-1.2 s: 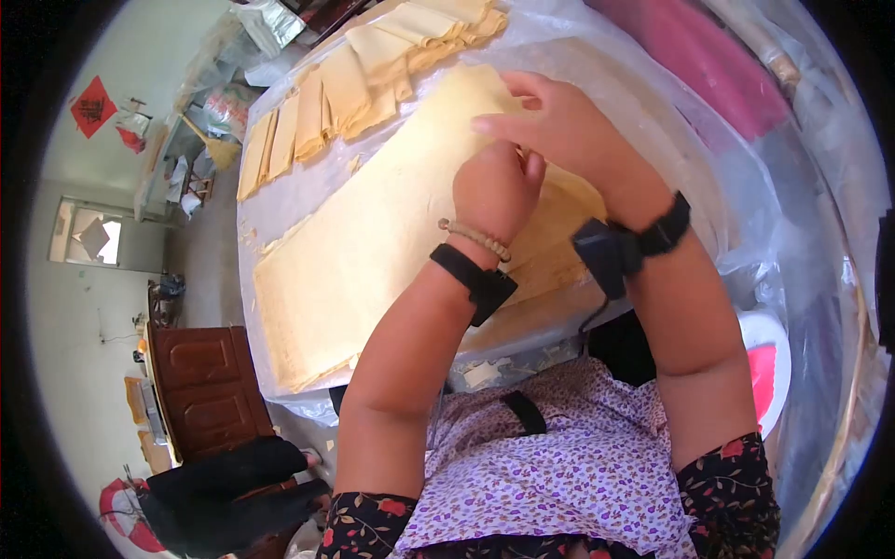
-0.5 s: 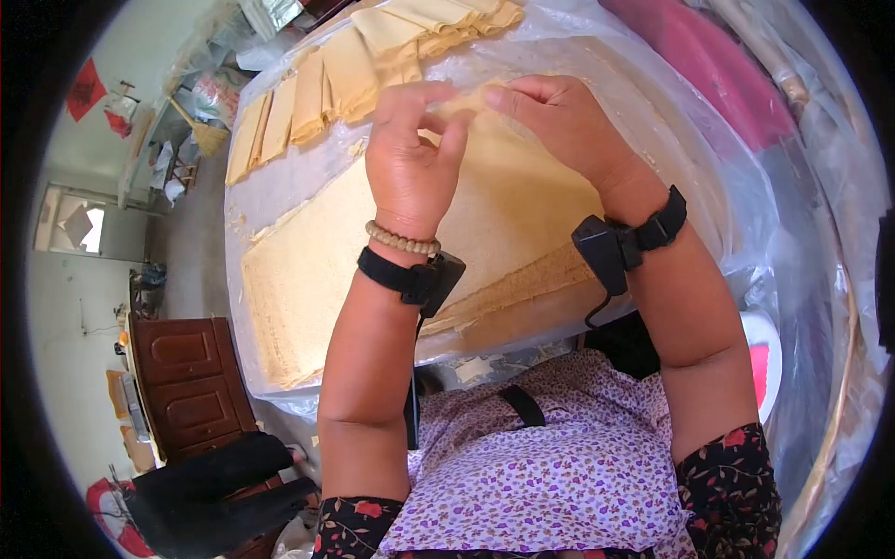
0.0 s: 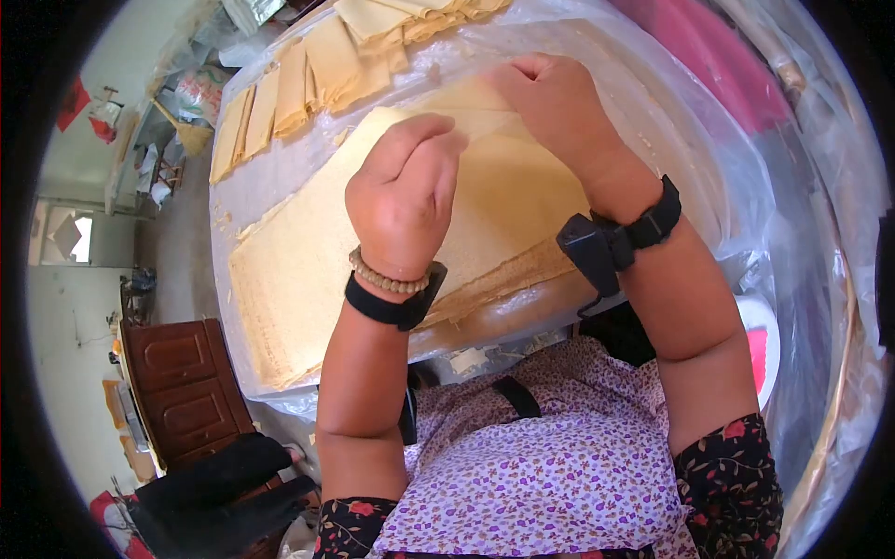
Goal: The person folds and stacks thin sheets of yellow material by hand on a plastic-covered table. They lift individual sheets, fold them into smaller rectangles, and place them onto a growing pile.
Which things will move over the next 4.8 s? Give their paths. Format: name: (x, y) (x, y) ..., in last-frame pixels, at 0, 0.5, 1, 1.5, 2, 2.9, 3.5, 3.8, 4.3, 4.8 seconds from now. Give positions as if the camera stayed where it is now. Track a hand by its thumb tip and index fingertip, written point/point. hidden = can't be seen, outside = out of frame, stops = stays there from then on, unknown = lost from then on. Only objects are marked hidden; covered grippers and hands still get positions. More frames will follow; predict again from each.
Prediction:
thin yellow sheet: (468, 168) (442, 154) (467, 179) (454, 212) (388, 283) (374, 253) (429, 212) (419, 217) (384, 241) (323, 257)
left hand: (451, 144)/(456, 140) (453, 229)/(455, 224) (436, 250)/(454, 222) (383, 343)/(382, 325) (160, 395)/(152, 363) (312, 341)/(286, 331) (307, 341)/(291, 330) (384, 317)/(374, 301) (377, 346)/(374, 328) (296, 330)/(284, 317)
right hand: (484, 72)/(498, 89) (509, 33)/(524, 45) (558, 115)/(560, 135) (574, 106)/(581, 107) (585, 114)/(589, 109) (549, 173)/(563, 149) (596, 143)/(587, 148) (577, 152)/(589, 157) (459, 161)/(453, 130) (313, 351)/(304, 330)

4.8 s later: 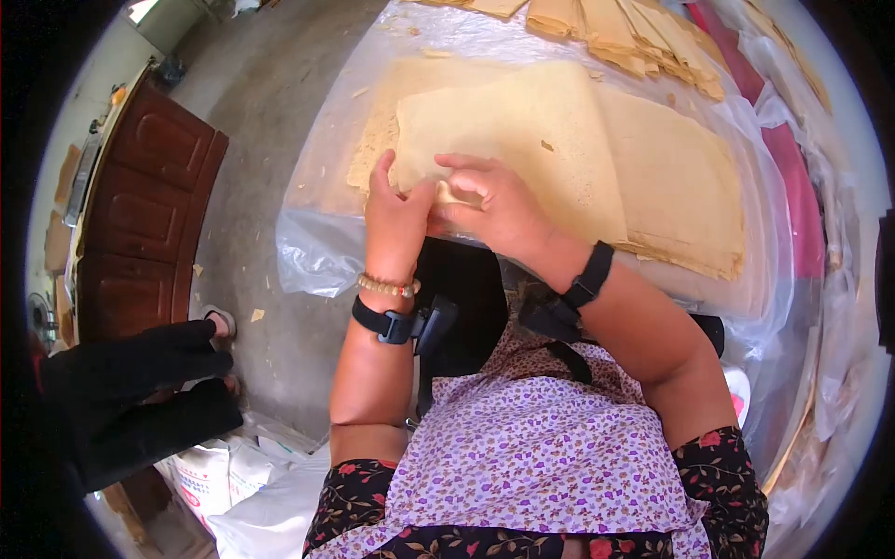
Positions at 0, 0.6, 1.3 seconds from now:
thin yellow sheet: (524, 140) (477, 158) (537, 158)
left hand: (428, 183)/(399, 163) (354, 182)/(345, 162) (508, 251)/(504, 241)
right hand: (442, 216)/(442, 189) (529, 185)/(538, 146) (504, 249)/(493, 215)

